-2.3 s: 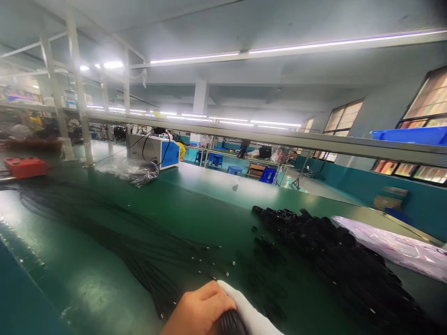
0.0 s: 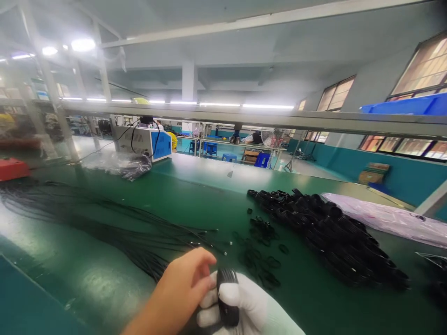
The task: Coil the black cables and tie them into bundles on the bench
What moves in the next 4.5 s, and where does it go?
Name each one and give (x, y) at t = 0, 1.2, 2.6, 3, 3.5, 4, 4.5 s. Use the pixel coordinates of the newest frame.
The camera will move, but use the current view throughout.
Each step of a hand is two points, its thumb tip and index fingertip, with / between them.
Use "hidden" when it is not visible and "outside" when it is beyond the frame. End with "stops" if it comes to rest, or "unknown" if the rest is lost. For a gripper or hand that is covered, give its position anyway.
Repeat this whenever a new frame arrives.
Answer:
black cable: (228, 296) (255, 265) (253, 271) (225, 281) (243, 277) (239, 278) (235, 278)
thin black tie band: hidden hidden hidden (236, 271) (232, 261) (228, 249) hidden
left hand: (209, 282)/(216, 273) (224, 244)/(225, 250) (230, 306)/(226, 307) (223, 310)/(239, 265) (218, 282)/(226, 293) (232, 258)/(239, 248) (220, 264)/(239, 263)
right hand: (223, 292)/(212, 289) (244, 261)/(241, 253) (241, 289)/(238, 273) (225, 298)/(218, 258) (232, 297)/(230, 274) unknown

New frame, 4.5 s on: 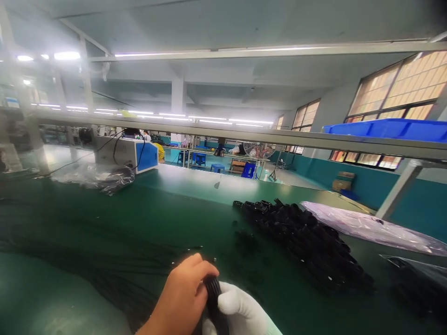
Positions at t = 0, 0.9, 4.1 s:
black cable: (214, 300) (206, 290) hidden
left hand: (200, 285)/(219, 281) (199, 267)/(206, 263) (153, 226)/(163, 227)
right hand: (221, 292)/(205, 292) (204, 309)/(197, 276) unknown

